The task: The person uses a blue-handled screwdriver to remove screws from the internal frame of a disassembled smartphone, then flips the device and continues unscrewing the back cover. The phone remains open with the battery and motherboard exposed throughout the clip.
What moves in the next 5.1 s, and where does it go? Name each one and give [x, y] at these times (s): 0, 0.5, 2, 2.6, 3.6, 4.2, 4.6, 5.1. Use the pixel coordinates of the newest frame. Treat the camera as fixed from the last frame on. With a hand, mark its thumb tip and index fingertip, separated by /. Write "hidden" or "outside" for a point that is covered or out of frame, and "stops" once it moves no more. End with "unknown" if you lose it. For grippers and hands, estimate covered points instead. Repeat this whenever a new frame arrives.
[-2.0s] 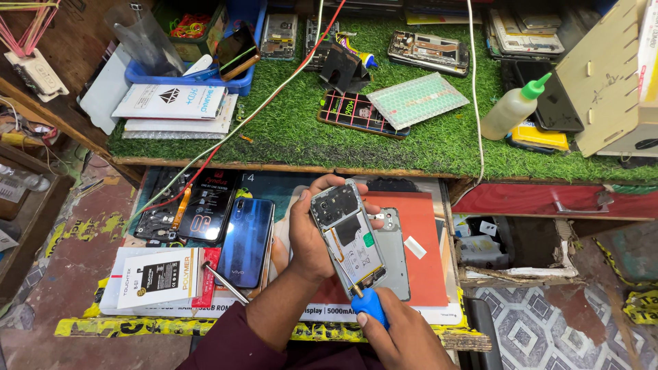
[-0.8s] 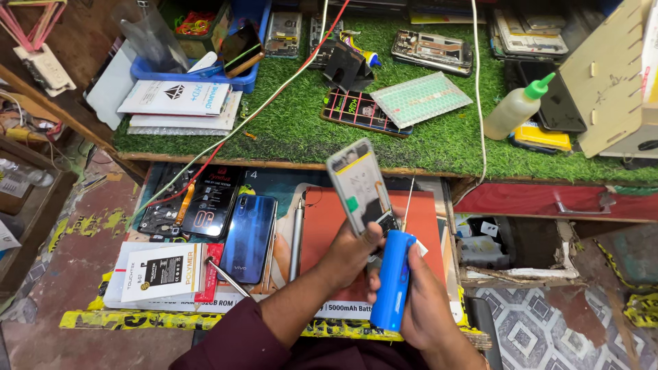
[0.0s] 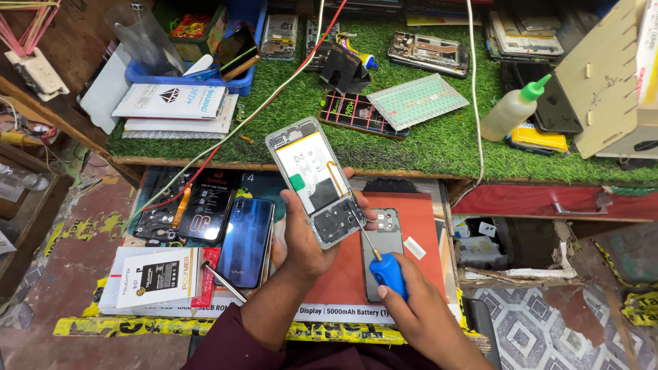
opened smartphone with exposed battery: [316, 183] [327, 190] [311, 184] [312, 186] [310, 184] [308, 183] [314, 185] [297, 179]
left hand: [279, 194]/[347, 169] [293, 199]/[358, 180] [284, 201]/[344, 170] [285, 204]/[343, 173] [281, 201]/[340, 170] [281, 201]/[337, 170] [287, 200]/[342, 173] [272, 199]/[322, 164]
right hand: [383, 288]/[389, 258] [388, 285]/[396, 248] [387, 283]/[395, 249] [387, 283]/[398, 246] stops

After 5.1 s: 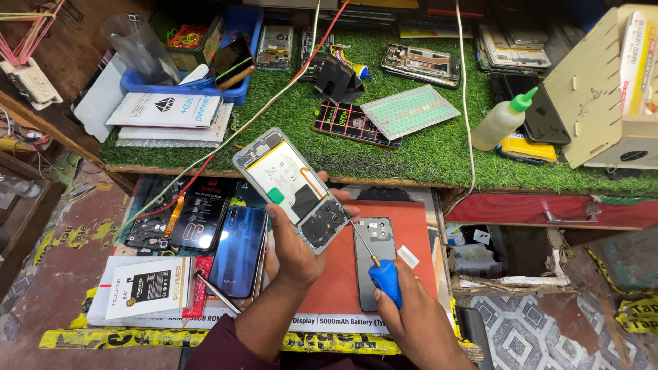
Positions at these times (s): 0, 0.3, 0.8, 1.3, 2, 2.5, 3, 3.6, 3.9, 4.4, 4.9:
opened smartphone with exposed battery: [292, 190] [291, 191] [295, 190] [306, 192] [328, 201] [327, 200] [315, 188] [314, 202] [314, 206] [334, 225] [348, 229]
blue-handled electric screwdriver: [386, 281] [385, 281] [385, 281] [386, 280] [392, 278] [397, 275] [396, 279] [360, 296] [341, 305] stops
slim gray pen screwdriver: hidden hidden hidden hidden [288, 245] [288, 245] [288, 245] [288, 245] [335, 242] [437, 235] [418, 256]
left hand: [267, 210]/[316, 175] [265, 211]/[314, 173] [264, 206]/[324, 176] [275, 204]/[334, 181] [299, 206]/[357, 191] [299, 209]/[355, 190] [298, 196]/[342, 188] [293, 199]/[326, 198] [266, 194]/[334, 201] [301, 212]/[344, 231] [294, 248]/[341, 195]
right hand: [381, 294]/[395, 257] [379, 294]/[396, 254] [380, 295]/[396, 255] [381, 295]/[398, 255] [386, 292]/[403, 257] [389, 286]/[405, 258] [388, 283]/[402, 237] [312, 310]/[288, 290] [283, 318]/[275, 314] [411, 230]/[412, 205] [397, 229]/[391, 233]

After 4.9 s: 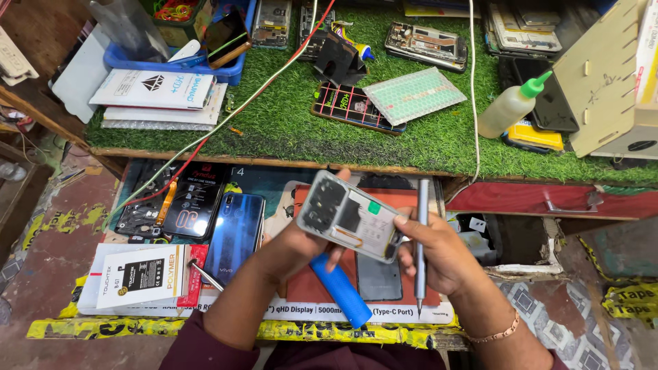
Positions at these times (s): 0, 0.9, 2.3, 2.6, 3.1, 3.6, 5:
opened smartphone with exposed battery: [351, 216] [287, 264] [304, 297] stops
blue-handled electric screwdriver: [340, 291] [346, 293] [444, 233] [451, 232] [419, 257] [404, 251] [418, 272]
gray phone back cover: [378, 275] [378, 275] [400, 261] [390, 237] [349, 228] [333, 219] [319, 238]
slim gray pen screwdriver: [422, 245] [348, 283] stops
left hand: [295, 235]/[345, 180] [285, 248]/[257, 201] [401, 263]/[371, 226] [382, 220]/[384, 202] [316, 177]/[360, 178] [312, 172]/[364, 186] [332, 215]/[353, 208]
right hand: [400, 216]/[393, 220] [331, 279]/[334, 249] [459, 195]/[432, 188] [469, 191]/[430, 191] [427, 230]/[404, 217] [398, 259]/[399, 238] [412, 281]/[421, 251]

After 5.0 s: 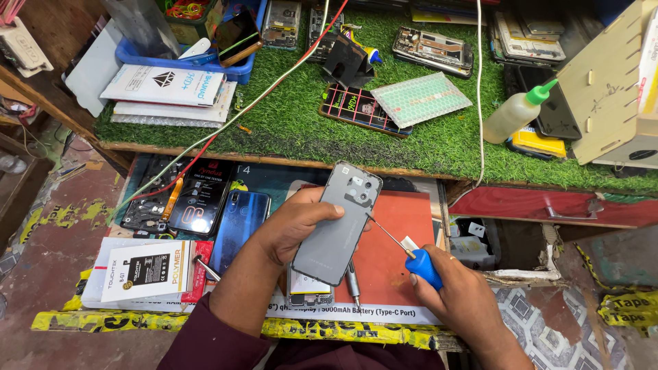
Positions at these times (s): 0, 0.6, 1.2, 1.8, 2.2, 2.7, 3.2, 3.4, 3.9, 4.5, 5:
blue-handled electric screwdriver: [423, 268] [419, 267] [417, 272] [415, 273] [415, 272] [414, 273] stops
right hand: [415, 279]/[425, 250] [411, 279]/[422, 249] [409, 284]/[420, 252] [407, 287]/[418, 252] stops

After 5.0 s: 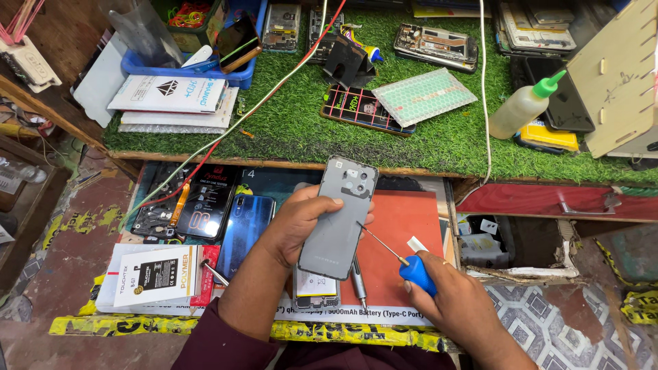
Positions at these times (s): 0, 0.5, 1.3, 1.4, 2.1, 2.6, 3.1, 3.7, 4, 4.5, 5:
right hand: [408, 287]/[418, 250] [408, 287]/[416, 254] [407, 287]/[414, 253] [407, 287]/[415, 253] [405, 290]/[413, 254] [405, 290]/[415, 255] [406, 291]/[416, 255] [405, 295]/[416, 263] stops

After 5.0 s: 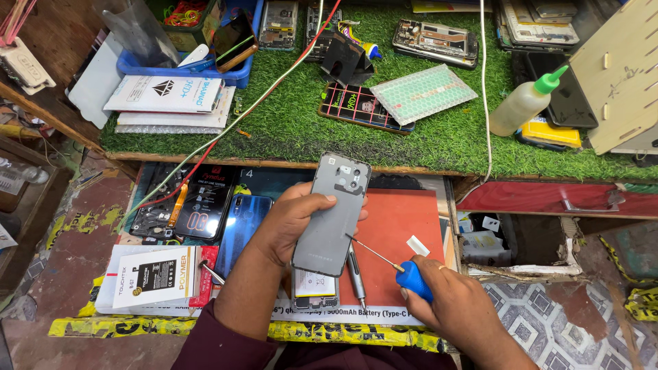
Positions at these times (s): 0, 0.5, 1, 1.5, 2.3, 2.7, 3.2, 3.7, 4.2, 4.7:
left hand: [330, 199]/[352, 192] [329, 198]/[351, 191] [333, 199]/[355, 192] [329, 197]/[352, 191] [330, 196]/[352, 189] [324, 194]/[346, 182] stops

